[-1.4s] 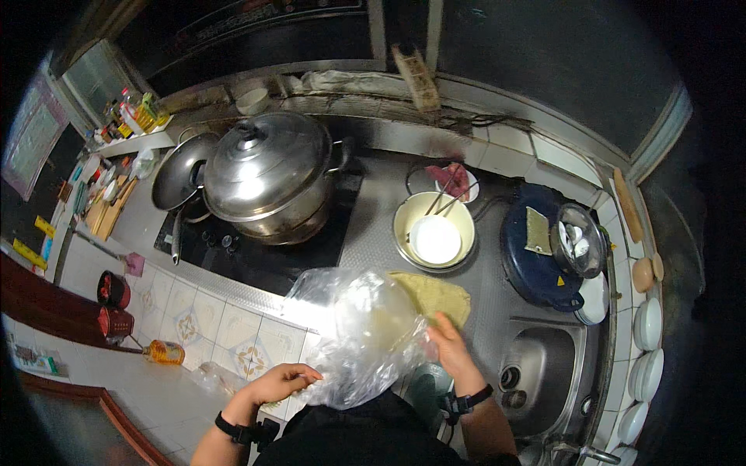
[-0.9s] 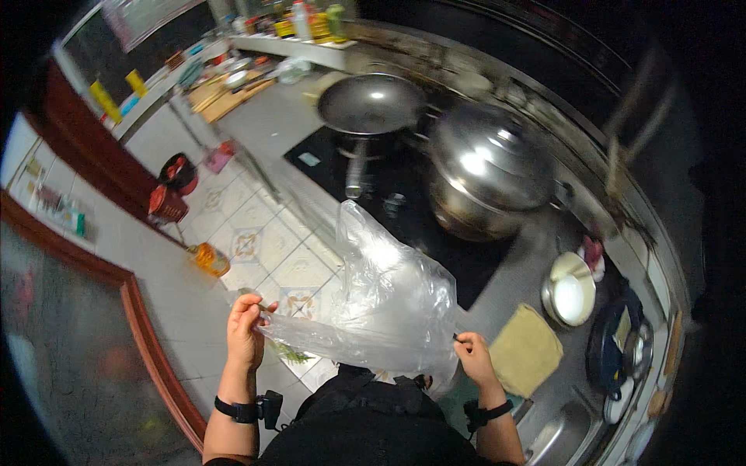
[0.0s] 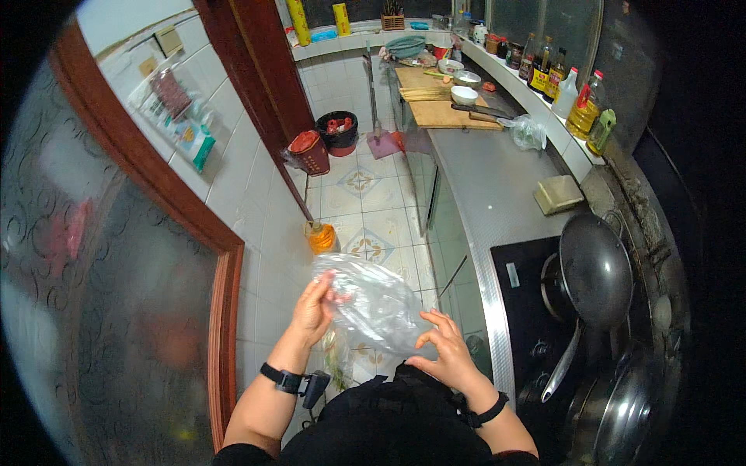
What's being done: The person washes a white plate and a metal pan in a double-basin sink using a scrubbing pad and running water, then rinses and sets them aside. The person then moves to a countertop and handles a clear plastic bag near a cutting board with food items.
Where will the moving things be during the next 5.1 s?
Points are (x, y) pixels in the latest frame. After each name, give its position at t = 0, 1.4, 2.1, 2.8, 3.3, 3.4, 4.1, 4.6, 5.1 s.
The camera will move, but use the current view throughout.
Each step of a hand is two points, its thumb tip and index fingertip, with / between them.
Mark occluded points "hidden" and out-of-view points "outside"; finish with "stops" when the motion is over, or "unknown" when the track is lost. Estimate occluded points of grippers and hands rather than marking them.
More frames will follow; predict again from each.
empty clear plastic bag: (373, 305) (337, 142) (367, 122) (373, 88) (389, 84) (390, 83) (407, 109) (391, 116) (390, 127)
left hand: (321, 277)/(335, 272) (333, 149)/(345, 147) (313, 111)/(311, 109) (337, 54)/(340, 54) (350, 57)/(353, 56) (347, 53)/(348, 52) (388, 91)/(388, 95) (376, 97)/(375, 102) (370, 109)/(371, 115)
right hand: (415, 354)/(424, 345) (370, 205)/(372, 215) (432, 145)/(432, 147) (433, 131)/(431, 131) (439, 110)/(440, 112) (441, 105)/(441, 107) (436, 126)/(430, 131) (436, 125)/(432, 129) (421, 143)/(421, 151)

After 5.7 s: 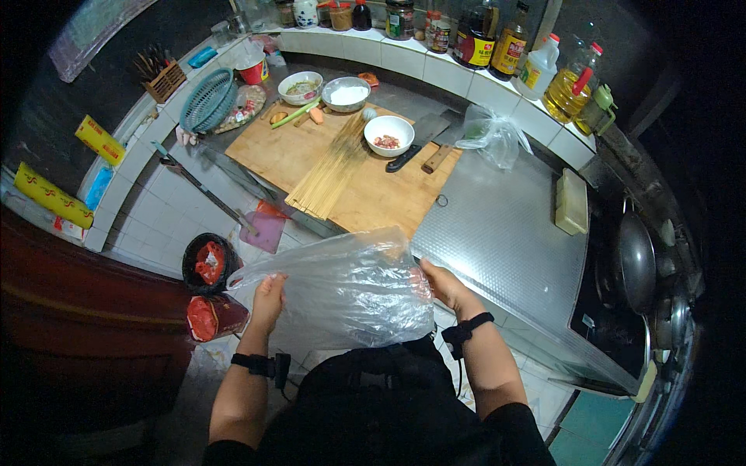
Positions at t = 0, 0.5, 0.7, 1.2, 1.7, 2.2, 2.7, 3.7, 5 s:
empty clear plastic bag: (347, 291) (334, 287) (355, 299) (457, 286) (436, 232) (459, 227) (498, 187) (484, 235) (466, 235)
left hand: (281, 276)/(287, 279) (272, 288)/(263, 278) (297, 308)/(295, 297) (397, 311)/(394, 302) (407, 263)/(408, 271) (436, 266)/(427, 250) (464, 213)/(461, 223) (449, 266)/(432, 277) (409, 227)/(404, 206)
right hand: (423, 259)/(409, 273) (420, 289)/(421, 291) (443, 288)/(451, 293) (508, 249)/(518, 235) (499, 253)/(487, 257) (465, 251)/(465, 243) (511, 230)/(511, 223) (486, 242)/(486, 220) (443, 175)/(459, 166)

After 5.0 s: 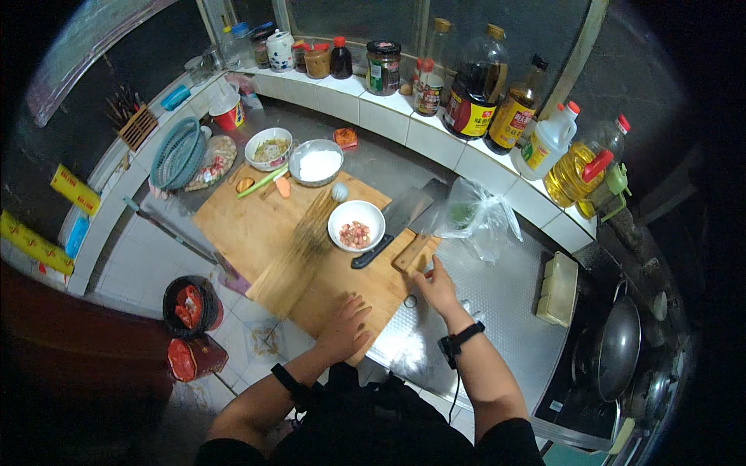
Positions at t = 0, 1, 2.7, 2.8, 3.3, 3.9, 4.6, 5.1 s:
plastic bag with green scraps: (476, 219) (478, 216) (456, 332) (447, 339) (421, 335) (333, 354) (184, 317) (172, 294)
left hand: (370, 334)/(368, 308) (363, 304)/(368, 283) (420, 330)/(417, 285) (424, 339)/(425, 303) (387, 331)/(393, 313) (297, 351)/(291, 325) (151, 331)/(152, 328) (142, 312)/(145, 308)
right hand: (414, 273)/(436, 256) (476, 241)/(484, 234) (472, 342)/(470, 332) (471, 341)/(468, 332) (461, 351)/(467, 327) (376, 339)/(369, 333) (211, 300)/(211, 282) (262, 181)/(273, 183)

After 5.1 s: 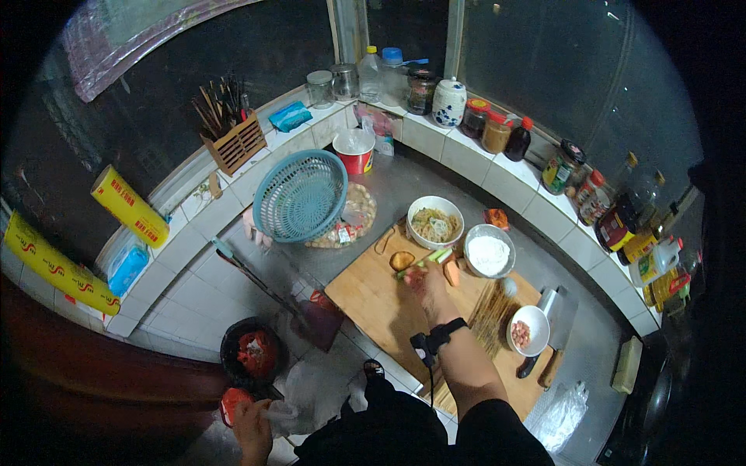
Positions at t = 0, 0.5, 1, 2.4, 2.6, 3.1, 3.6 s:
plastic bag with green scraps: (315, 394) (314, 343) (310, 359) (336, 393) (346, 385) (339, 379) (338, 380)
white bowl of noodles: (435, 223) (434, 224) (347, 299) (291, 403) (295, 403) (292, 405) (297, 400)
pale blue egg: (508, 287) (508, 287) (508, 287) (524, 276) (521, 280) (525, 269) (438, 251)
left hand: (264, 412)/(264, 405) (264, 381)/(270, 385) (248, 368)/(260, 372) (249, 411)/(273, 398) (256, 415)/(276, 399) (258, 424)/(275, 404) (263, 420)/(281, 398)
right hand: (423, 259)/(426, 259) (437, 246)/(441, 244) (373, 319)/(370, 309) (523, 264)/(533, 253) (521, 276)/(530, 270) (516, 269)/(530, 263) (439, 261)/(444, 242)

